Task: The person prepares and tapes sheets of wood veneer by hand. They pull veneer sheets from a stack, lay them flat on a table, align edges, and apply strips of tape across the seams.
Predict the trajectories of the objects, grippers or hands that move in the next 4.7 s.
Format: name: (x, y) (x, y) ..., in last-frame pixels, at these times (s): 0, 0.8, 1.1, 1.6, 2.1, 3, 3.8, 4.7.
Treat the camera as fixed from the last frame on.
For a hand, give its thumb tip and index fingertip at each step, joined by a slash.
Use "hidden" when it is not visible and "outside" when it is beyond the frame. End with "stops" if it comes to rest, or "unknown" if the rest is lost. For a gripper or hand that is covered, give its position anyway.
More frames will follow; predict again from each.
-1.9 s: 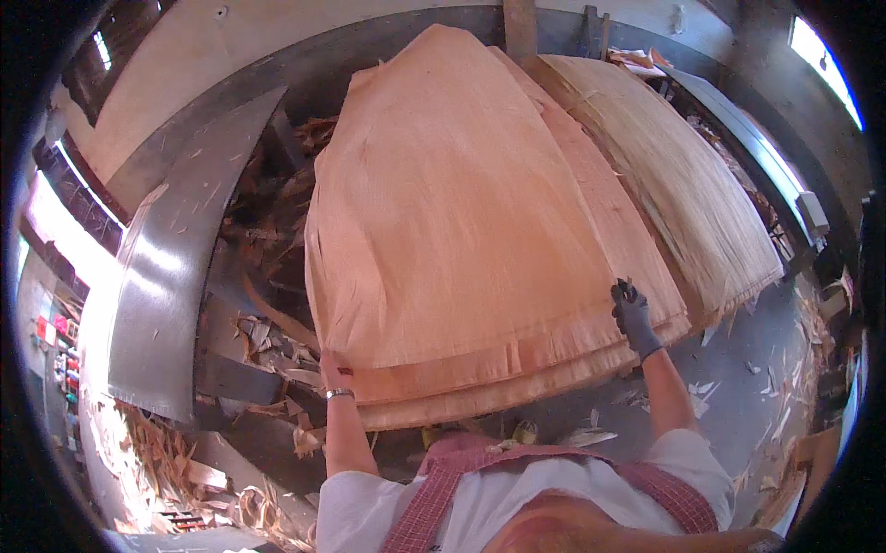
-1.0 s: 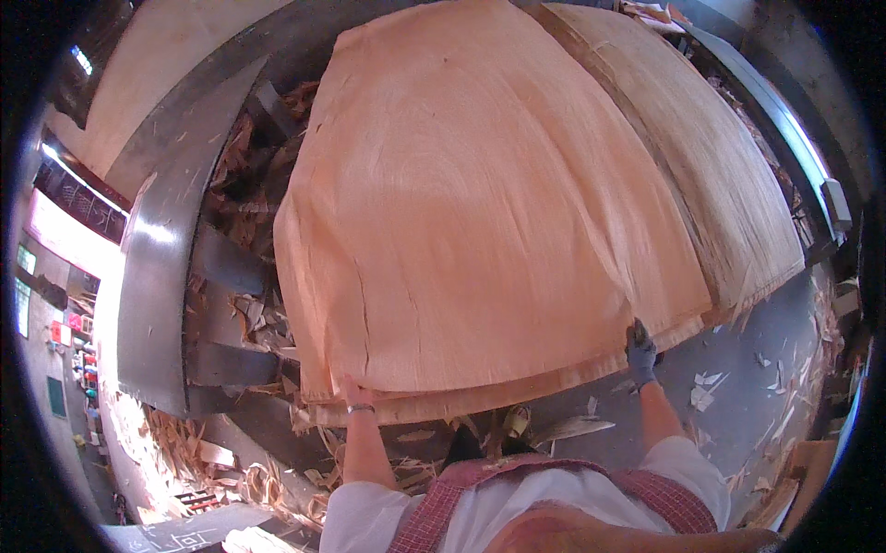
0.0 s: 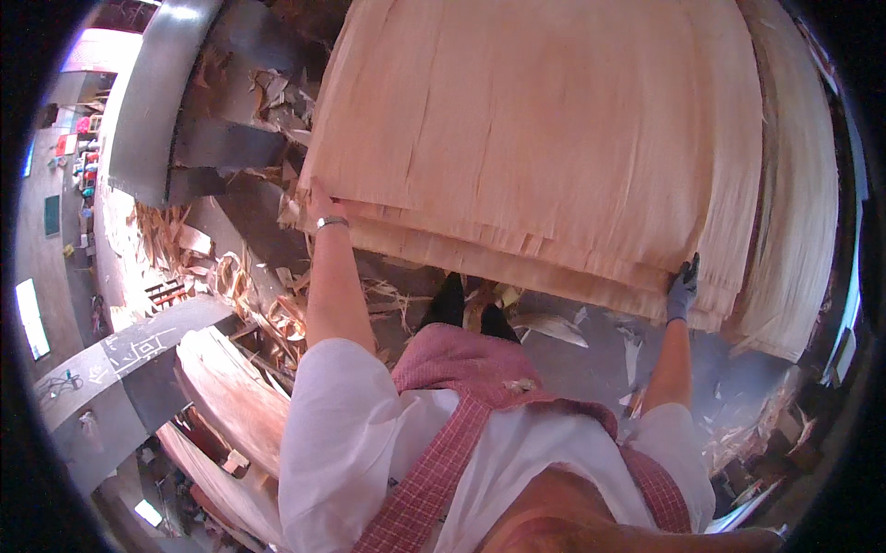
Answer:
large smooth wood veneer sheet: (533, 76) (543, 127) (558, 123) (575, 119) (579, 73) (537, 42) (509, 34) (545, 25)
long thin bamboo stick: hidden hidden hidden hidden hidden (679, 75) (683, 105) (655, 85)
left hand: (312, 178)/(314, 179) (311, 197)/(314, 193) (307, 204)/(307, 200) (310, 191)/(306, 189) (464, 215)/(460, 175) (475, 152)/(470, 130) outside (360, 199)/(369, 168)
right hand: (686, 262)/(695, 254) (671, 276)/(685, 270) (665, 280)/(678, 273) (661, 286)/(673, 280) (638, 308)/(642, 316) (632, 207)/(630, 214) (625, 211)/(634, 225) (601, 228)/(600, 247)

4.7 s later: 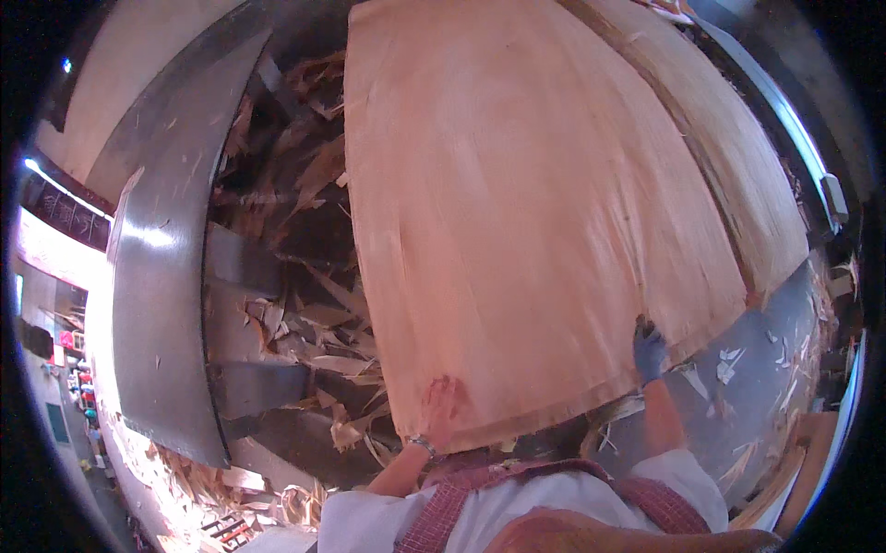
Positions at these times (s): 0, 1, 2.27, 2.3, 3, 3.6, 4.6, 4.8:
long thin bamboo stick: (620, 194) (600, 211) (593, 232) (588, 228) (484, 259) (478, 186) (488, 208) (551, 261)
left hand: (457, 408)/(453, 381) (453, 399)/(449, 377) (456, 399)/(452, 380) (455, 399)/(450, 380) (457, 396)/(453, 377) (455, 392)/(452, 379) (516, 395)/(506, 385) (519, 437)/(511, 429)
right hand: (642, 320)/(647, 332) (695, 416)/(703, 415) (684, 448)/(687, 453) (684, 444)/(687, 449) (637, 415)/(644, 409) (586, 335)/(596, 338) (601, 339)/(606, 344) (602, 341)/(603, 351)

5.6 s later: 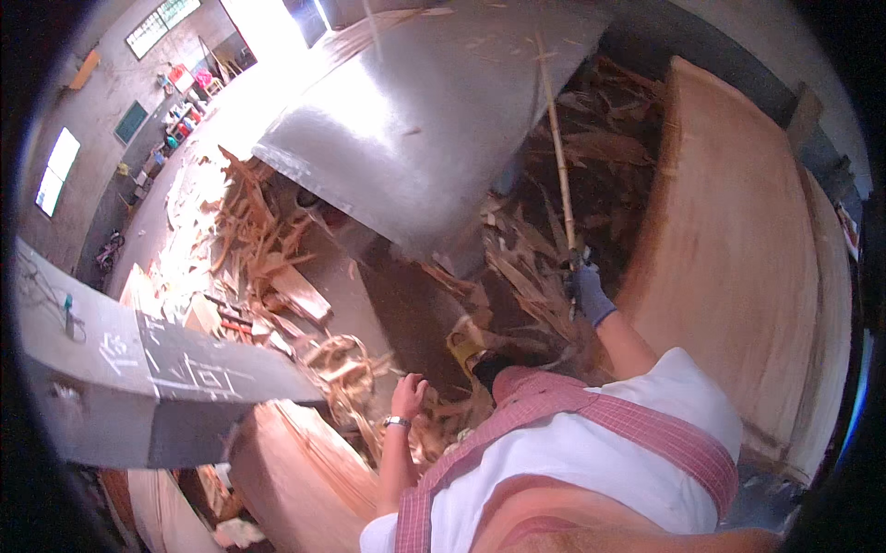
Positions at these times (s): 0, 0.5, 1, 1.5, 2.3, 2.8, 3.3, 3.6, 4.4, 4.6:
long thin bamboo stick: (558, 152) (305, 117) (277, 102) (268, 89) (259, 105) (264, 110) (263, 105) (238, 142) hidden hidden
large wrinkled wood veneer sheet: (353, 39) (353, 39) (353, 39) (353, 39) (353, 39) (263, 108) (241, 95) (246, 98) (250, 104) (253, 107)
left hand: (425, 381)/(419, 377) (308, 380)/(307, 384) (220, 263)/(223, 266) (208, 229)/(208, 233) (226, 152)/(225, 158) (219, 154)/(216, 158) (221, 148)/(217, 153) (221, 157)/(224, 156) (223, 149)/(224, 153) (221, 149)/(222, 152)
right hand: (575, 251)/(567, 264) (315, 165)/(313, 180) (275, 140)/(273, 151) (259, 131)/(256, 137) (250, 149)/(258, 148) (252, 149)/(258, 146) (231, 117)/(238, 116) (225, 111)/(232, 108) (226, 132)/(230, 132) (226, 142)/(230, 145)

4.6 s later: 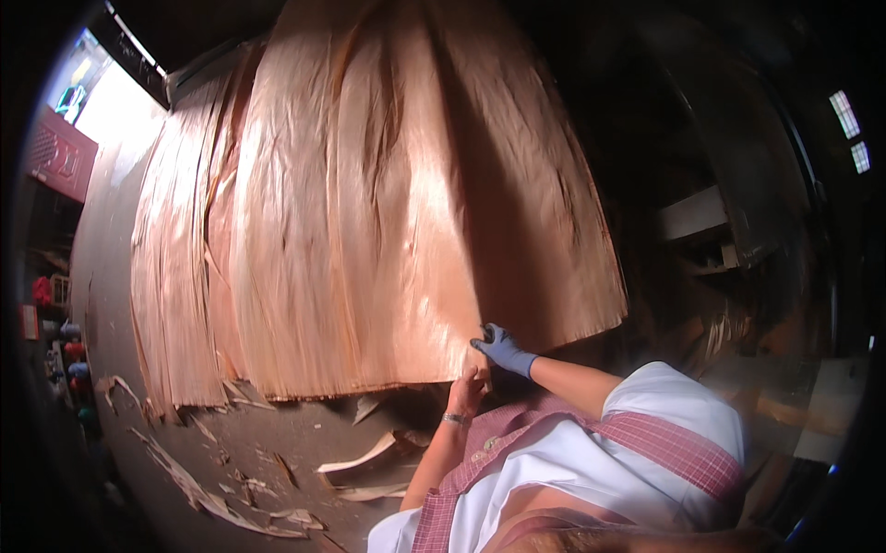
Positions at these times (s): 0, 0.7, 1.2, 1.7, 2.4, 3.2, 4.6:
large wrinkled wood veneer sheet: (395, 200) (396, 210) (391, 198) (423, 191) (447, 186) (434, 209) (349, 201)
left hand: (473, 366)/(479, 368) (381, 327)/(372, 328) (470, 277)/(464, 278) (443, 307)/(433, 300) (411, 294)/(400, 288) (440, 301)/(435, 303) (335, 361)/(337, 360)
right hand: (471, 341)/(484, 334) (486, 325)/(497, 307) (459, 230)/(463, 226) (565, 223)/(576, 218) (600, 240)/(608, 240) (473, 340)/(488, 336) (392, 361)/(404, 363)

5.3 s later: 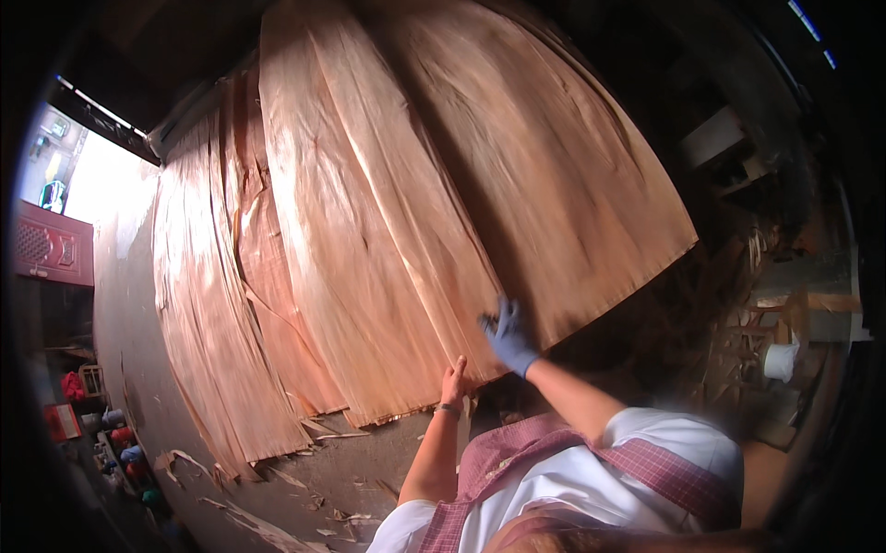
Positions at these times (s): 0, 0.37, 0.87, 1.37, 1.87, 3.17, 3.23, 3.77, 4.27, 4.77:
large wrinkled wood veneer sheet: (415, 194) (395, 206) (377, 218) (409, 199) (558, 144) (744, 68) (742, 61) (730, 67) (731, 53) (734, 58)
left hand: (461, 357)/(468, 369) (475, 373)/(457, 360) (460, 382)/(467, 384) (484, 406)/(497, 402) (545, 340)/(547, 335) (740, 121)/(739, 127) (741, 118)/(738, 123) (748, 131)/(748, 136) (736, 112)/(737, 116) (728, 110)/(726, 112)
right hand: (481, 322)/(500, 301) (465, 303)/(471, 273) (421, 330)/(439, 310) (515, 340)/(530, 341) (650, 298)/(652, 300) (780, 143)/(779, 147) (778, 140)/(775, 145) (766, 162)/(766, 159) (772, 119)/(763, 121) (777, 149)/(773, 148)

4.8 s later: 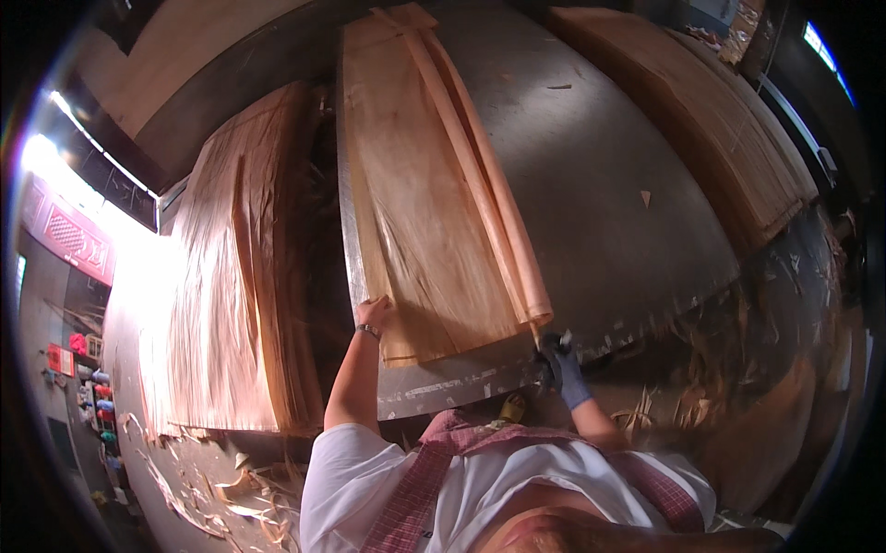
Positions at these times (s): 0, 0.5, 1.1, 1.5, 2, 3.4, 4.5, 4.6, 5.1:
long thin bamboo stick: (536, 335) hidden hidden hidden hidden (625, 191) (637, 213) (636, 220) (631, 202)
large wrinkled wood veneer sheet: (429, 187) (432, 186) (460, 184) (490, 175) (512, 171) (517, 167) (518, 175) (515, 183) (511, 174)
left hand: (386, 296)/(385, 299) (390, 302)/(389, 309) (373, 310)/(361, 313) (451, 323)/(419, 302) (449, 323)/(415, 301) (447, 326)/(417, 303) (443, 326)/(416, 304) (442, 327)/(413, 307) (449, 322)/(418, 305)
right hand: (541, 348)/(543, 343) (574, 309)/(582, 311) (606, 293)/(616, 298) (635, 283)/(643, 278) (639, 281)/(645, 275) (676, 289)/(684, 276) (717, 399)/(723, 399) (719, 398)/(726, 398) (707, 343)/(714, 342)

